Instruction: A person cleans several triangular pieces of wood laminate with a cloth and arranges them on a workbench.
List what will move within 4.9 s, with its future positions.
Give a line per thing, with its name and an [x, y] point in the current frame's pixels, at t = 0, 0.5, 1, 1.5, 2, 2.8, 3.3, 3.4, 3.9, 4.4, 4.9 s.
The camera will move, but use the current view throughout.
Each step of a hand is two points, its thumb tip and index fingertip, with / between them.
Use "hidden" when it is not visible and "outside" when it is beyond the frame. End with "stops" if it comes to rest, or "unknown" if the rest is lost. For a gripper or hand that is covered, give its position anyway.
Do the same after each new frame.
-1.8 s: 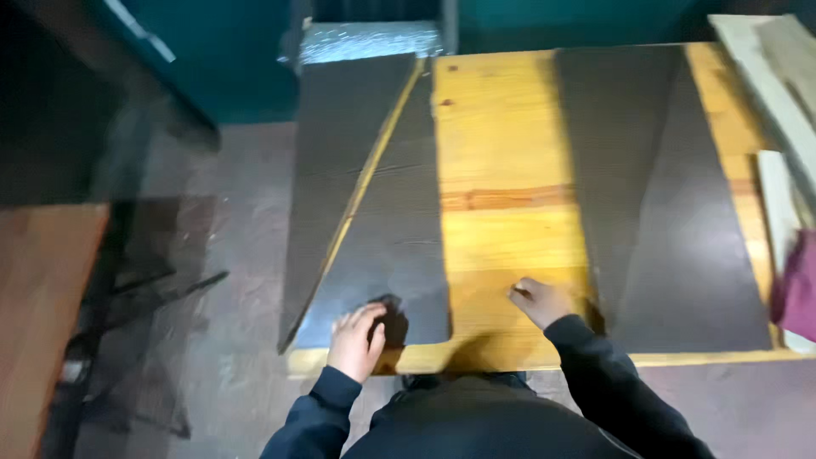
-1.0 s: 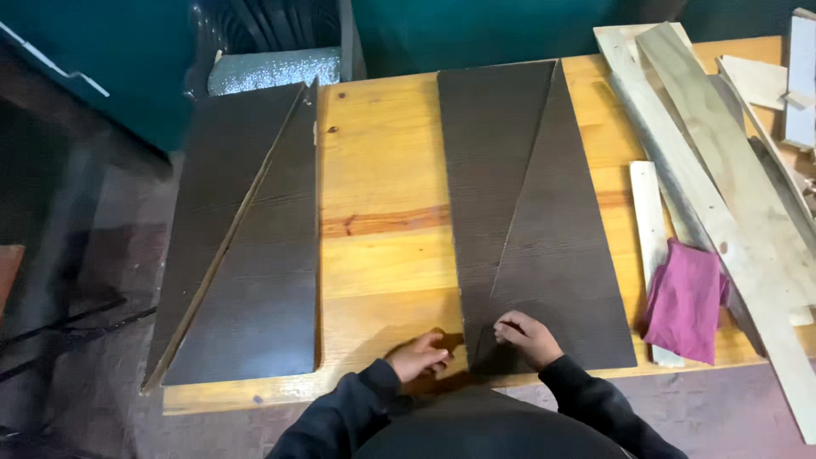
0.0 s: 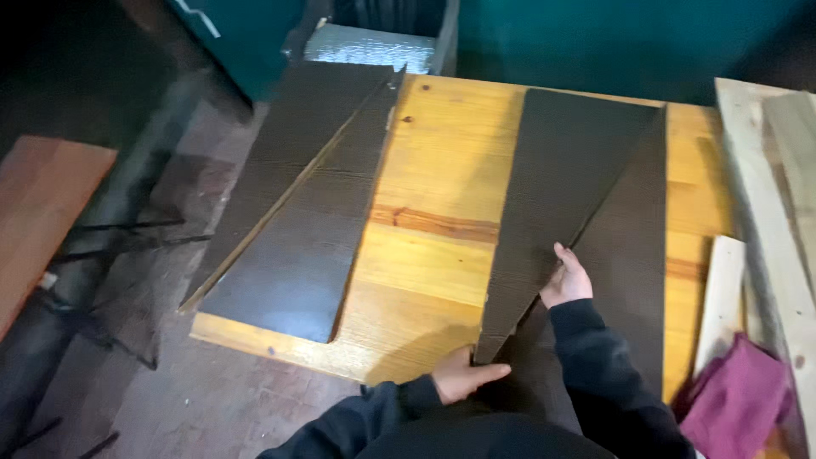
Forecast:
dark brown triangular laminate panel: [565, 191] [510, 136] [334, 115] [296, 132] [294, 137] stops
dark brown triangular laminate panel: [618, 306] [618, 306] [618, 306] [618, 306] [618, 306] [618, 306] [618, 306] [618, 306] [584, 307] [581, 313] [571, 312]
left hand: [505, 365]/[490, 362] [393, 354]/[387, 346] [223, 334]/[217, 310] [196, 291]/[193, 260] [207, 296]/[204, 266] [280, 292]/[282, 259] [426, 354]/[434, 340] [451, 366]/[456, 353] [483, 378]/[474, 366] [481, 374]/[471, 364] [471, 333]/[471, 348]
right hand: [556, 248]/[562, 256] [463, 239]/[480, 237] [283, 221]/[291, 206] [268, 191]/[284, 197] [280, 198]/[282, 204] [403, 302]/[399, 296] [525, 350]/[520, 345] [565, 362]/[562, 357] [624, 407]/[647, 396] [641, 395]/[658, 391] [631, 371]/[623, 367]

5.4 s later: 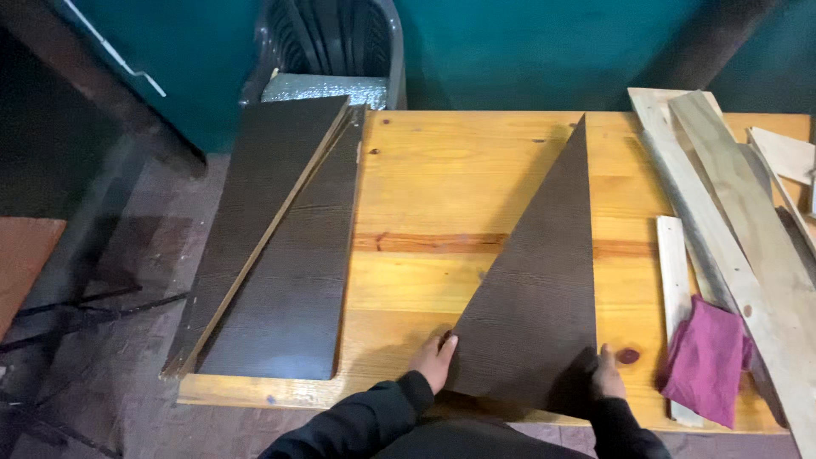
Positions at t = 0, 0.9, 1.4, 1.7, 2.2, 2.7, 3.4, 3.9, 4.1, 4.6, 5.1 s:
dark brown triangular laminate panel: [542, 303] [326, 277] [321, 277] [321, 275] [309, 274] [303, 274] [296, 273] [298, 275] stops
left hand: [453, 338]/[454, 341] [237, 338]/[240, 349] [243, 354]/[235, 331] [250, 368]/[250, 343] [235, 360]/[234, 331] [239, 361]/[229, 325] [238, 361]/[229, 326] [239, 363]/[233, 326] [249, 354]/[237, 322] [394, 384]/[402, 355] [444, 404]/[454, 370]
right hand: [598, 361]/[603, 346] [374, 305]/[379, 314] [373, 305]/[379, 313] [376, 307]/[380, 315] [366, 305]/[365, 319] [342, 323]/[361, 324] [339, 323]/[357, 326] [352, 332]/[364, 320] [388, 342]/[390, 338] [525, 387]/[521, 384] [572, 414]/[562, 390]

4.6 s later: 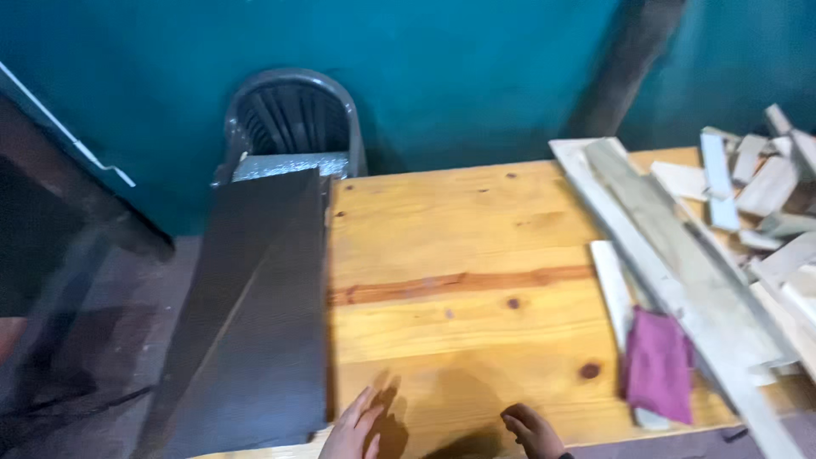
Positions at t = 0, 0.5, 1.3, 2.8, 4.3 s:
left hand: [376, 435]/[381, 403] [429, 450]/[434, 412] [421, 409]/[418, 398] [397, 376]/[432, 355] [502, 381]/[488, 332]
right hand: [504, 418]/[501, 417] [555, 441]/[542, 418] [554, 404]/[549, 404] [618, 343]/[556, 326] [516, 386]/[526, 326]

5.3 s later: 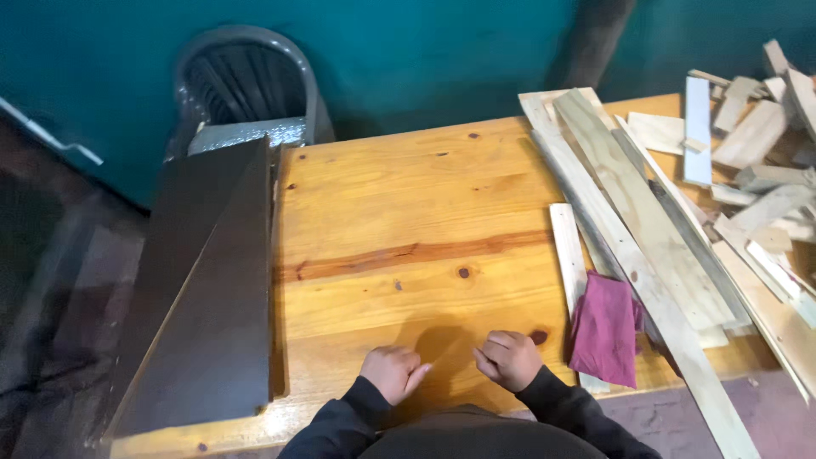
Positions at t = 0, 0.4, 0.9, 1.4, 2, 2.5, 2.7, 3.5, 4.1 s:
magenta cloth: [606, 329] [606, 329] [604, 324] [602, 328] [544, 336] [479, 370] [447, 369] [262, 369] [285, 314]
left hand: [429, 366]/[410, 374] [435, 371]/[428, 366] [460, 376]/[463, 359] [459, 374]/[460, 371] [497, 355]/[489, 328] [461, 357]/[477, 354] [427, 359]/[431, 343] [237, 360]/[248, 347] [248, 308]/[255, 300]
right hand: [475, 348]/[493, 359] [556, 341]/[564, 358] [616, 346]/[632, 341] [611, 339]/[616, 339] [565, 344]/[575, 340] [503, 351]/[492, 330] [466, 361]/[445, 345] [317, 329]/[281, 354] [336, 324]/[336, 320]

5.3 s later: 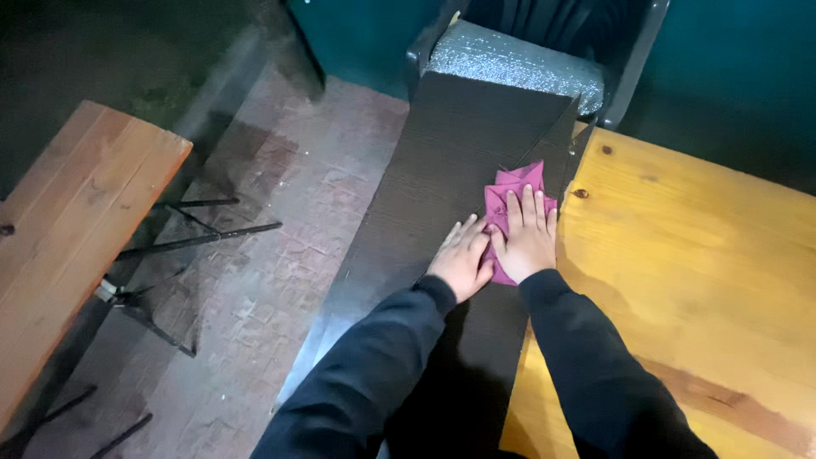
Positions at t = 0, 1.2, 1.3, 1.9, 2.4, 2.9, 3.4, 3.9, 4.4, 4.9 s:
magenta cloth: [519, 219] [536, 168] [539, 157] [546, 142] [509, 199] [500, 194] [522, 194] [507, 200] [517, 210] [507, 267]
right hand: [492, 227]/[508, 194] [503, 171]/[536, 141] [509, 160]/[542, 131] [512, 149]/[547, 118] [479, 217]/[494, 173] [476, 217]/[489, 172] [502, 215]/[507, 174] [484, 222]/[497, 180] [493, 232]/[497, 188] [481, 291]/[489, 247]

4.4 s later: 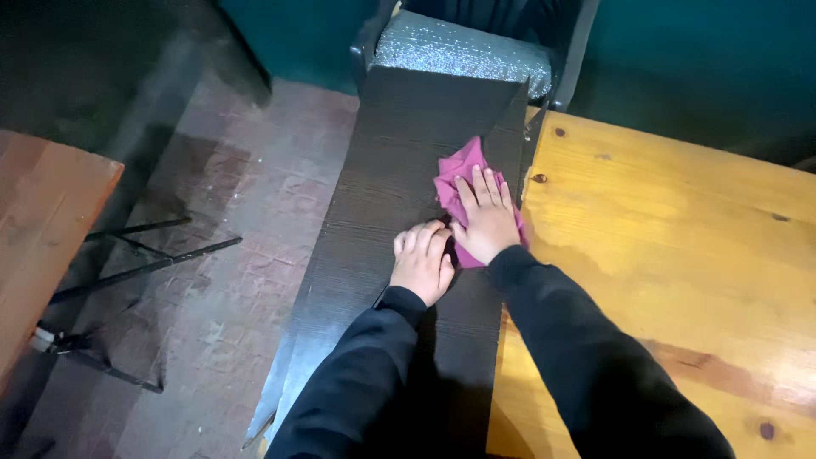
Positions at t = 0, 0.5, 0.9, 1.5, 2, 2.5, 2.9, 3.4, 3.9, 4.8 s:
magenta cloth: [477, 201] [473, 260] [473, 278] [460, 312] [444, 278] [461, 259] [446, 296] [443, 299] [439, 303] [438, 321]
left hand: [450, 258]/[450, 235] [457, 259]/[459, 237] [450, 257]/[459, 240] [425, 327]/[433, 293] [422, 329]/[427, 290] [430, 331]/[432, 296] [426, 328]/[426, 297] [428, 327]/[429, 299] [423, 321]/[427, 299] [377, 403]/[379, 376]
right hand: [456, 226]/[455, 180] [451, 288]/[453, 242] [440, 302]/[454, 251] [438, 340]/[432, 288] [423, 302]/[424, 257] [436, 278]/[444, 234] [436, 325]/[431, 281] [429, 328]/[421, 284] [424, 329]/[422, 284] [390, 333]/[386, 297]

